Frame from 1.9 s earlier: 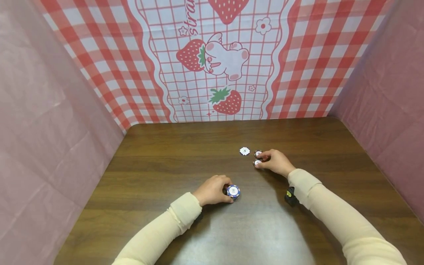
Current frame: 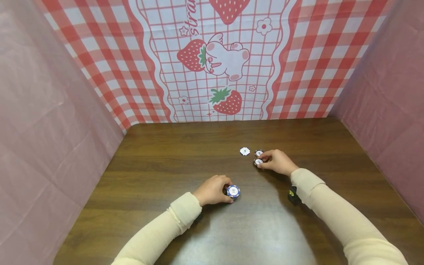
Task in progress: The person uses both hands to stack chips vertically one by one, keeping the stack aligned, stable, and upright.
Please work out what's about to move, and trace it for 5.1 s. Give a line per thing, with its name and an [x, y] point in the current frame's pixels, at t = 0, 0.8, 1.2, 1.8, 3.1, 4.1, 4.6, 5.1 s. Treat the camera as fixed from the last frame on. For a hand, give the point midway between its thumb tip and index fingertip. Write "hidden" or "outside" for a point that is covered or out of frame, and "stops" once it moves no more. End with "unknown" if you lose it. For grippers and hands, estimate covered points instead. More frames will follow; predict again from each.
black-rimmed poker chip: [258, 163] [254, 163] [249, 167] [238, 179] [232, 190] stops
right hand: [262, 163] [257, 164] [252, 168] [242, 180] [235, 191] [236, 191] [237, 183] [245, 165]

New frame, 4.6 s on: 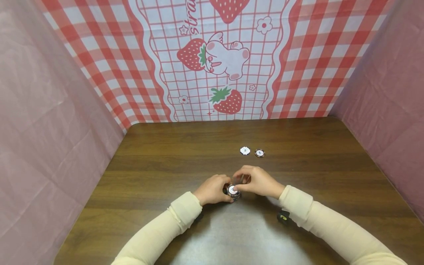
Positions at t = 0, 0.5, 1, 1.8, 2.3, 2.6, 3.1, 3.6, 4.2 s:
right hand: [237, 183] [245, 164] [259, 153] [265, 151] [264, 152] [263, 153] [263, 154] stops

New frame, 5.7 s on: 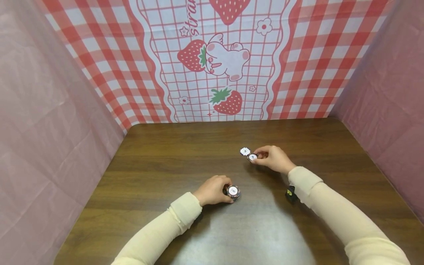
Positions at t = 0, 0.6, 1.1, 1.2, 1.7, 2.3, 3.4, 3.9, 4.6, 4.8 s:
dark-rimmed poker chip: [252, 158] [244, 167] [237, 178] [236, 181] [234, 187] stops
right hand: [256, 158] [248, 168] [241, 179] [240, 181] [237, 189] [237, 191] [236, 190] [236, 189] [242, 164] [244, 158]

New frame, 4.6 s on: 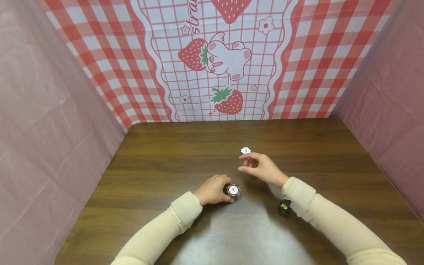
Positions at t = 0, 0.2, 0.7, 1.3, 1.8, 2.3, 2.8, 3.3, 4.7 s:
right hand: [243, 164] [245, 158] [247, 151] [248, 152] [249, 151] [249, 152] [248, 153] [248, 154] [246, 158]

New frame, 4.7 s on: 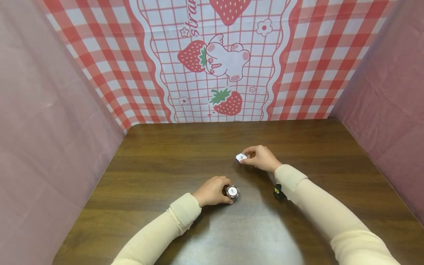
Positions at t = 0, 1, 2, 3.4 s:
white poker chip: [241, 158] [233, 179] [232, 189] hidden
right hand: [245, 159] [237, 180] [234, 190] unknown

